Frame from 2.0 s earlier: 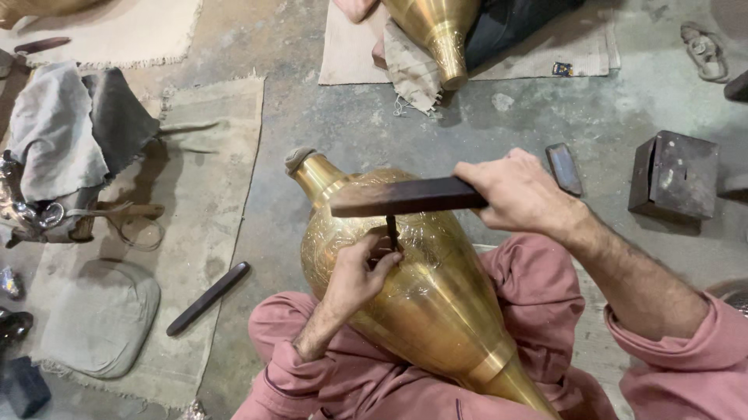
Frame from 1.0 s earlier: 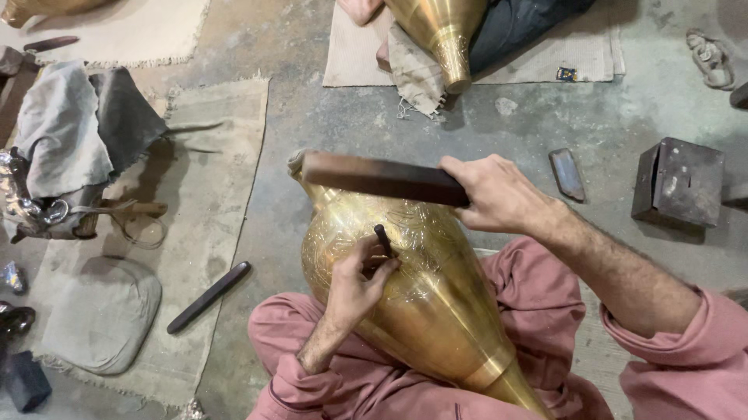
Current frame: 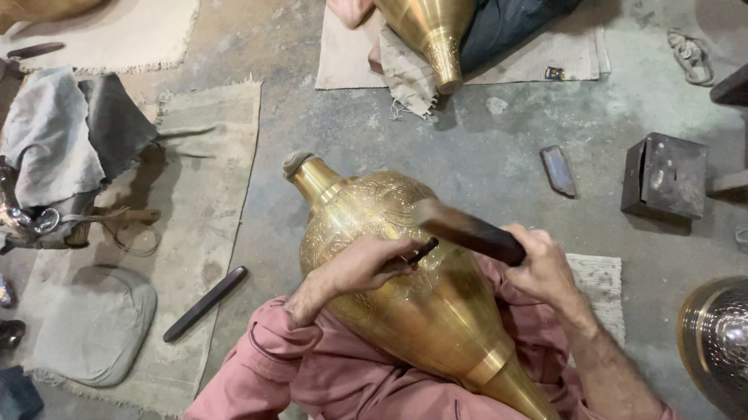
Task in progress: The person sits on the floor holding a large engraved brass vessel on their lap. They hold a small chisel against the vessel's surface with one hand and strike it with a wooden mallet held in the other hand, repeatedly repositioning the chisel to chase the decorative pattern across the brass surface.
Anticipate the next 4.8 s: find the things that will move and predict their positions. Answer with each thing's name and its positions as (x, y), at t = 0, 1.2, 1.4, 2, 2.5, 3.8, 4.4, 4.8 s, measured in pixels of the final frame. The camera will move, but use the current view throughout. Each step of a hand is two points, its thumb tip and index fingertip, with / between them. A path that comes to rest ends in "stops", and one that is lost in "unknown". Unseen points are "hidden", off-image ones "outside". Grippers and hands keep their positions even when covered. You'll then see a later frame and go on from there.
long wooden mallet stick: (477, 234) (530, 295) (515, 301) (505, 322) (541, 337) (519, 292) (491, 309) (536, 331)
small dark metal chisel: (422, 252) (434, 286) (436, 290) (432, 301) (428, 300) (437, 282) (427, 289) (436, 298)
left hand: (410, 272)/(426, 246) (407, 290)/(437, 283) (407, 293)/(435, 286) (407, 300)/(440, 299) (401, 296)/(431, 296) (415, 293)/(435, 279) (413, 300)/(434, 291) (408, 297)/(438, 294)
right hand: (488, 255)/(492, 237) (482, 280)/(496, 262) (493, 284)/(503, 271) (481, 309)/(503, 290) (502, 300)/(519, 293) (517, 302)/(522, 283) (499, 306)/(502, 294) (504, 308)/(519, 299)

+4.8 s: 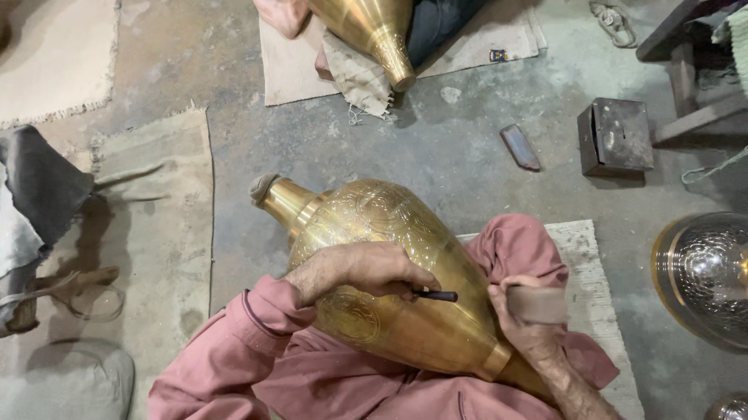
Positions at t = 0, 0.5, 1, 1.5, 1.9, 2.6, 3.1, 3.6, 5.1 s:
long wooden mallet stick: (532, 304) (480, 307) (488, 304) (499, 271) (484, 256) (497, 226) (456, 215) (409, 192) (367, 227)
small dark metal chisel: (434, 295) (417, 298) (422, 299) (420, 255) (407, 249) (421, 256) (404, 246) (377, 260) (368, 263)
left hand: (405, 301)/(434, 291) (405, 306)/(436, 299) (403, 306)/(437, 296) (404, 273)/(429, 252) (410, 274)/(409, 241) (410, 279)/(425, 247) (405, 269)/(405, 252) (389, 276)/(373, 257) (386, 270)/(377, 261)
right hand: (497, 289)/(510, 278) (490, 300)/(493, 284) (486, 298)/(496, 280) (485, 278)/(494, 259) (512, 285)/(508, 256) (504, 255)/(503, 222) (489, 222)/(486, 206) (459, 178)/(440, 167) (409, 203)/(394, 192)

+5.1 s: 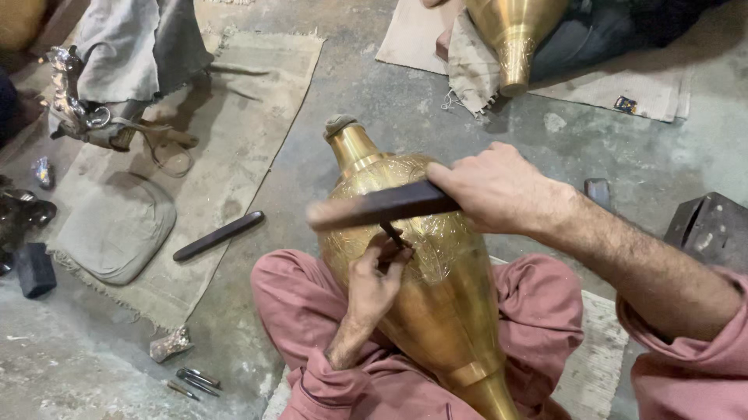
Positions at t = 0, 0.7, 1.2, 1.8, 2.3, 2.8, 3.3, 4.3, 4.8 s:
long wooden mallet stick: (409, 201) (479, 221) (502, 249) (501, 271) (523, 302) (501, 289) (504, 303) (534, 299) (528, 319)
small dark metal chisel: (394, 236) (430, 238) (438, 252) (438, 258) (441, 279) (443, 268) (444, 282) (446, 272) (430, 223)
left hand: (407, 250)/(402, 238) (421, 258)/(435, 230) (418, 266)/(443, 249) (420, 270)/(444, 251) (415, 277)/(447, 275) (422, 279)/(450, 265) (419, 285)/(448, 282) (419, 275)/(450, 269) (421, 246)/(435, 217)
right hand: (458, 197)/(449, 182) (503, 242)/(504, 214) (512, 275)/(519, 248) (501, 280)/(514, 264) (508, 296)/(525, 285) (509, 309)/(515, 289) (504, 304)/(519, 290) (508, 301)/(523, 286) (498, 300)/(515, 293)

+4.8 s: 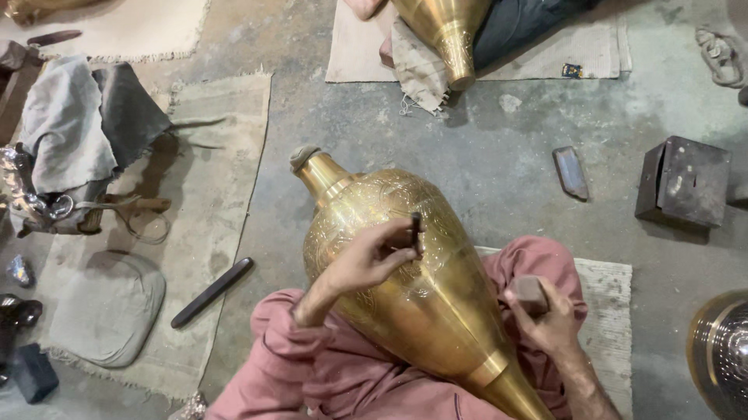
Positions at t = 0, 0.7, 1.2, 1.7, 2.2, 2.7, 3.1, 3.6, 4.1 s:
long wooden mallet stick: (533, 299) (436, 234) (377, 258) (376, 225) (409, 216) (381, 223) (377, 230) (426, 202) (370, 234)
small dark metal chisel: (415, 231) (377, 289) (376, 284) (376, 267) (384, 264) (383, 266) (385, 269) (373, 269) (374, 271)
left hand: (412, 256)/(419, 223) (388, 289)/(370, 287) (387, 282)/(378, 273) (392, 276)/(387, 267) (395, 276)/(388, 265) (401, 275)/(391, 268) (403, 275)/(393, 268) (394, 275)/(377, 256) (394, 278)/(379, 267)
right hand: (500, 287)/(514, 276) (472, 216)/(456, 207) (375, 256)/(400, 235) (417, 211)/(401, 197) (428, 204)/(417, 190) (437, 215)/(410, 195) (429, 215)/(408, 202) (455, 198)/(437, 183) (399, 215)/(383, 205)

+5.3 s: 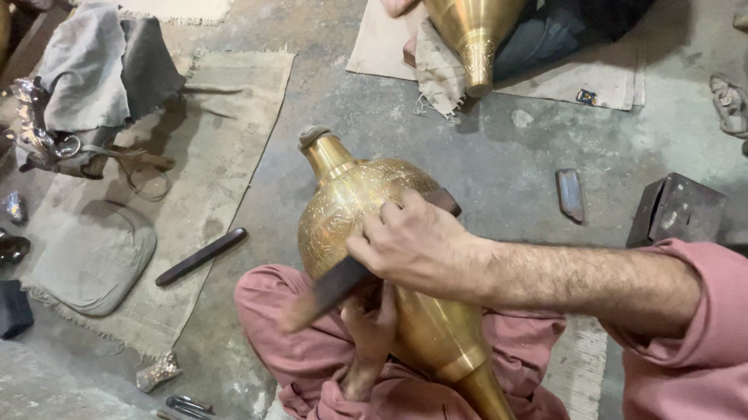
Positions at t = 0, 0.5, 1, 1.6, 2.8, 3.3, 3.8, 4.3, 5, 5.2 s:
long wooden mallet stick: (368, 262) (372, 264) (376, 217) (404, 219) (364, 256) (382, 258) (416, 233) (388, 263) (420, 208) (393, 231)
small dark metal chisel: hidden hidden (358, 268) (372, 265) hidden hidden hidden hidden (371, 275) (373, 281)
left hand: (392, 277)/(369, 261) (392, 275)/(374, 261) (378, 269)/(361, 246) (382, 272)/(371, 259) (394, 275)/(378, 260) (397, 277)/(381, 262) (393, 277)/(379, 268) (395, 276)/(377, 261) (391, 280)/(378, 266) (391, 286)/(380, 276)
right hand: (378, 251)/(381, 231) (395, 255)/(393, 240) (405, 241)/(402, 196) (419, 216)/(409, 205) (379, 246)/(369, 233) (405, 249)/(394, 234) (424, 231)/(418, 220) (402, 254)/(397, 242) (446, 214)/(433, 192) (426, 229)/(407, 206)

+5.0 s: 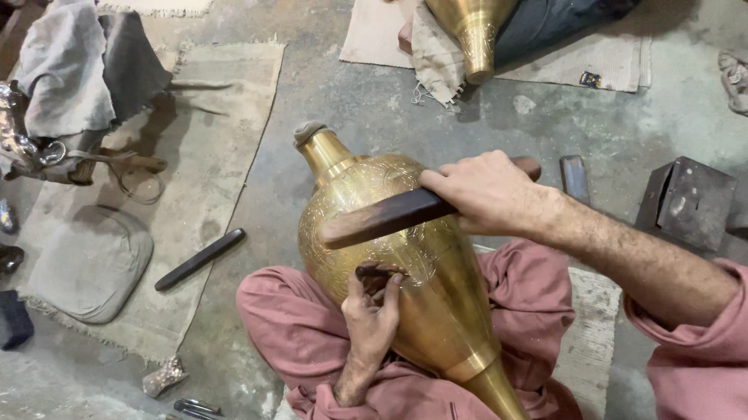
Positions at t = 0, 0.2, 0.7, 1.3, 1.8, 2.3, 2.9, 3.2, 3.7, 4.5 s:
long wooden mallet stick: (423, 204) (396, 230) (383, 233) (410, 218) (398, 228) (374, 254) (376, 258) (411, 244) (554, 287) (490, 268)
small dark metal chisel: (375, 273) (377, 279) (382, 281) (381, 285) (377, 286) (379, 288) (369, 272) (364, 264) (356, 251) (434, 258)
left hand: (395, 277)/(382, 264) (396, 284)/(384, 274) (400, 288)/(385, 276) (396, 292)/(382, 275) (397, 290)/(381, 277) (396, 293)/(379, 280) (399, 291)/(389, 276) (357, 281)/(341, 267) (373, 271)/(367, 248) (413, 271)/(438, 249)
right hand: (450, 209)/(436, 187) (431, 227)/(410, 204) (426, 228)/(403, 210) (448, 221)/(408, 189) (426, 228)/(399, 195) (393, 243)/(386, 223) (398, 249)/(380, 231) (461, 247)/(427, 211) (503, 295)/(518, 302) (511, 295)/(518, 268)

